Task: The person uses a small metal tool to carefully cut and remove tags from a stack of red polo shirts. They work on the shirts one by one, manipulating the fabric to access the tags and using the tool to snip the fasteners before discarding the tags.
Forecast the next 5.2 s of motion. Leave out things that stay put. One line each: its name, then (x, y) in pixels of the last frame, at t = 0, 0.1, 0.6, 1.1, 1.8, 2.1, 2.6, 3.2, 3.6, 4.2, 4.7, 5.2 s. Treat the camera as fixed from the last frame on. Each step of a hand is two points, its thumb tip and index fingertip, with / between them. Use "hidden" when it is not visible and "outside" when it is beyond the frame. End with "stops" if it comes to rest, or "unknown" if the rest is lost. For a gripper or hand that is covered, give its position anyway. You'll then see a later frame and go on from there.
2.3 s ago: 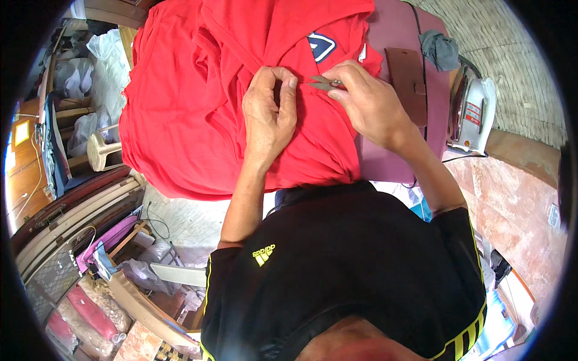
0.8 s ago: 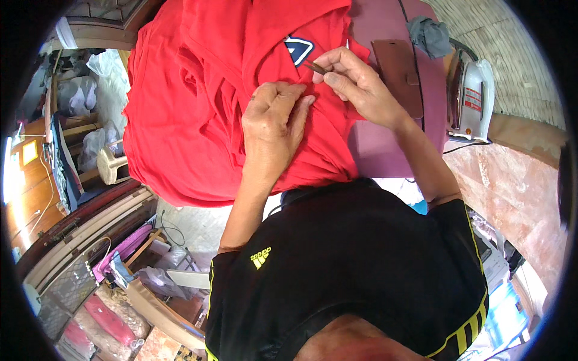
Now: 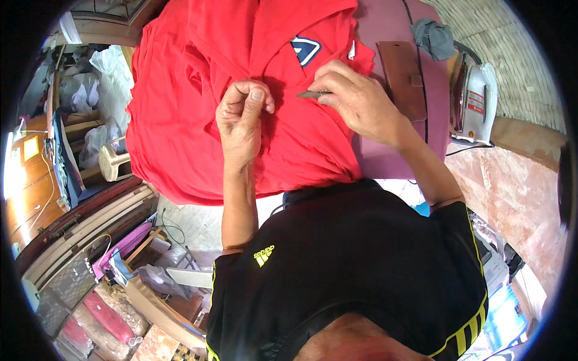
small metal thread snips: (315, 94) (323, 90) (327, 79) (311, 97) (337, 64) (353, 75) (347, 78) (339, 82) (312, 87) (335, 69) (344, 131) (345, 112)
left hand: (259, 92)/(265, 94) (261, 99)/(263, 99) (306, 106)/(308, 99) (285, 95)/(283, 98) (316, 111)/(304, 102) (288, 99)/(284, 102) (314, 131)/(297, 126) (291, 84)/(289, 85) (290, 81)/(289, 84) (284, 132)/(273, 109) (285, 135)/(287, 127) (308, 126)/(304, 119)
right hand: (325, 100)/(317, 89) (328, 97)/(321, 86) (332, 89)/(323, 77) (319, 104)/(316, 94) (324, 76)/(313, 57) (328, 81)/(332, 54) (328, 86)/(330, 69) (328, 93)/(327, 77) (320, 95)/(318, 84) (330, 81)/(317, 65) (349, 122)/(333, 116) (340, 130)/(335, 104)

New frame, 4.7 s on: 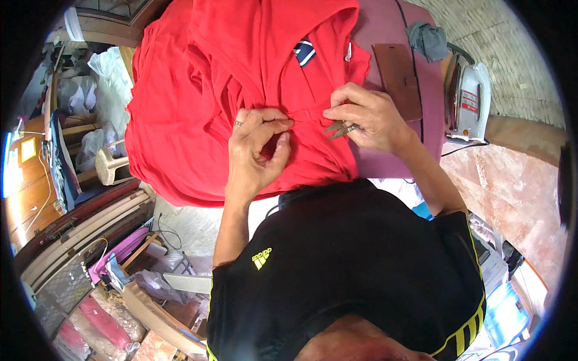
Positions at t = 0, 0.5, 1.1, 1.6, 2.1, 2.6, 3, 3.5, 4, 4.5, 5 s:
small metal thread snips: (341, 129) (342, 110) (317, 116) (318, 117) (317, 116) (347, 121) (349, 143) (350, 150) (352, 138) (343, 123) (345, 117)
left hand: (283, 134)/(286, 125) (306, 125)/(302, 118) (296, 119)/(292, 122) (294, 117)/(291, 118) (293, 115)/(288, 119) (260, 205)/(254, 202) (291, 134)/(289, 130) (305, 138)/(309, 125) (299, 132)/(297, 127) (296, 128)/(295, 125) (301, 125)/(300, 119)
right hand: (345, 121)/(330, 114) (337, 128)/(332, 102) (323, 124)/(324, 111) (325, 124)/(327, 113) (324, 124)/(326, 114) (344, 127)/(327, 115) (354, 133)/(334, 129) (350, 142)/(333, 138) (345, 136)/(332, 129) (334, 125)/(325, 119) (330, 123)/(326, 114)

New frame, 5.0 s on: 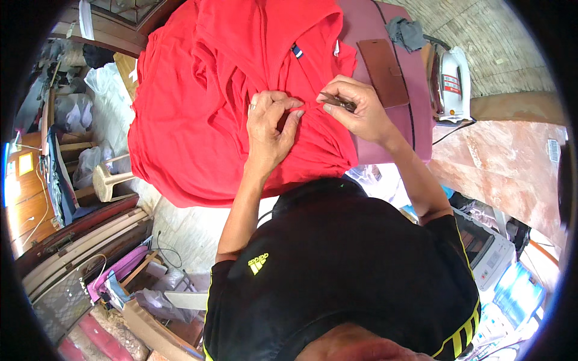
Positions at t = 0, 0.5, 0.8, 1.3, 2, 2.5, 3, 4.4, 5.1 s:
small metal thread snips: (339, 102) (326, 96) (330, 87) (315, 96) (328, 93) (318, 103) (326, 96) (333, 77) (332, 97)
left hand: (299, 113)/(298, 106) (306, 108)/(303, 98) (304, 107)/(302, 99) (306, 110)/(302, 100) (306, 110)/(298, 105) (305, 111)/(297, 111) (305, 109)/(301, 105) (295, 99)/(297, 95) (299, 93)/(293, 98)
right hand: (325, 109)/(321, 100) (308, 99)/(311, 97) (327, 93)/(323, 87) (319, 101)/(318, 94) (331, 98)/(326, 93) (322, 108)/(323, 101) (325, 105)/(323, 95) (317, 85)/(318, 77) (309, 99)/(304, 88)

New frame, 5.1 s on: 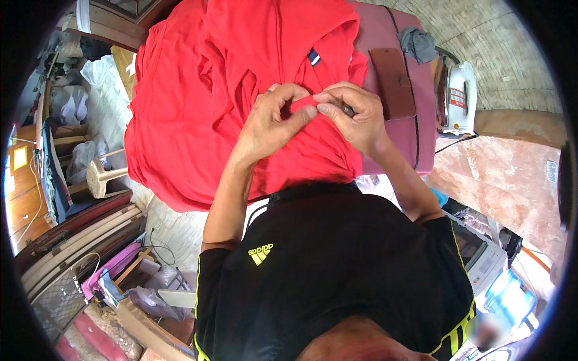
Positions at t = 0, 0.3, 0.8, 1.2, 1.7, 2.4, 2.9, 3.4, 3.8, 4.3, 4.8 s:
small metal thread snips: (345, 108) (343, 98) (341, 101) (344, 97) (336, 99) (351, 81) (345, 78) (347, 80) (346, 125) (352, 120) (352, 128)
left hand: (311, 103)/(304, 107) (317, 109)/(314, 101) (317, 110)/(314, 103) (317, 109)/(315, 103) (316, 112)/(315, 103) (305, 113)/(304, 98) (299, 114)/(292, 97) (307, 118)/(299, 99) (287, 121)/(291, 116) (304, 130)/(307, 114) (302, 135)/(301, 124)
right hand: (321, 109)/(316, 97) (322, 97)/(321, 94) (343, 102)/(337, 96) (343, 100)/(338, 98) (337, 104)/(336, 99) (334, 89)/(323, 74) (329, 85)/(325, 80) (331, 94)/(325, 82) (344, 121)/(338, 114) (342, 123)/(337, 112) (342, 133)/(337, 117)

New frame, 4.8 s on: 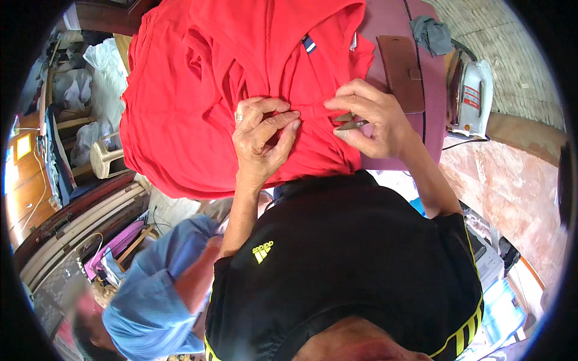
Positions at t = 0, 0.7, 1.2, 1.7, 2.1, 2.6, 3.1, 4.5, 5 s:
small metal thread snips: (350, 122) (334, 111) (325, 111) (344, 85) (340, 76) (349, 75) (331, 92) (339, 84) (325, 87)
left hand: (296, 126)/(295, 115) (305, 118)/(299, 121) (306, 118)/(301, 122) (301, 111)/(297, 102) (302, 94)/(305, 91) (312, 101)/(305, 93) (313, 104)/(305, 95) (307, 99)/(305, 88) (299, 91)/(297, 87)
right hand: (340, 126)/(334, 109) (339, 118)/(330, 101) (330, 121)/(323, 104) (337, 97)/(330, 87) (321, 87)/(321, 81) (340, 84)/(335, 75) (333, 101)/(328, 93) (336, 87)/(328, 70) (335, 94)/(328, 82)

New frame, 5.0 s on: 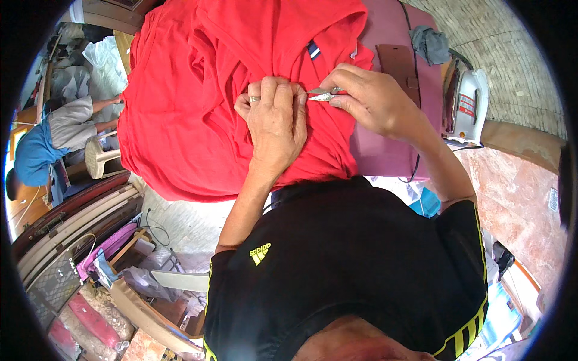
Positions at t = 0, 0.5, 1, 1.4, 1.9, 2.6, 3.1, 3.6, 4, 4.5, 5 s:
small metal thread snips: (325, 94) (323, 96) (341, 90) (346, 79) (356, 69) (356, 86) (346, 138) (337, 117) (352, 95) (351, 104) (350, 97)
red polo shirt: (270, 80) (271, 81) (256, 80) (237, 69) (248, 76) (255, 87) (266, 86) stops
left hand: (299, 97)/(299, 93) (296, 96)/(294, 93) (315, 111)/(301, 90) (319, 96)/(312, 87) (318, 82)/(313, 83) (305, 102)/(303, 98) (298, 124)/(298, 120) (305, 127)/(299, 113) (299, 98)/(297, 98) (293, 100)/(297, 92) (301, 114)/(308, 105)
right hand: (335, 101)/(328, 90) (329, 103)/(331, 94) (339, 95)/(333, 84) (331, 90)/(327, 75) (341, 78)/(345, 73) (344, 92)/(335, 82) (340, 132)/(331, 121) (330, 124)/(326, 111) (321, 96)/(323, 78) (331, 103)/(327, 90) (330, 102)/(329, 88)

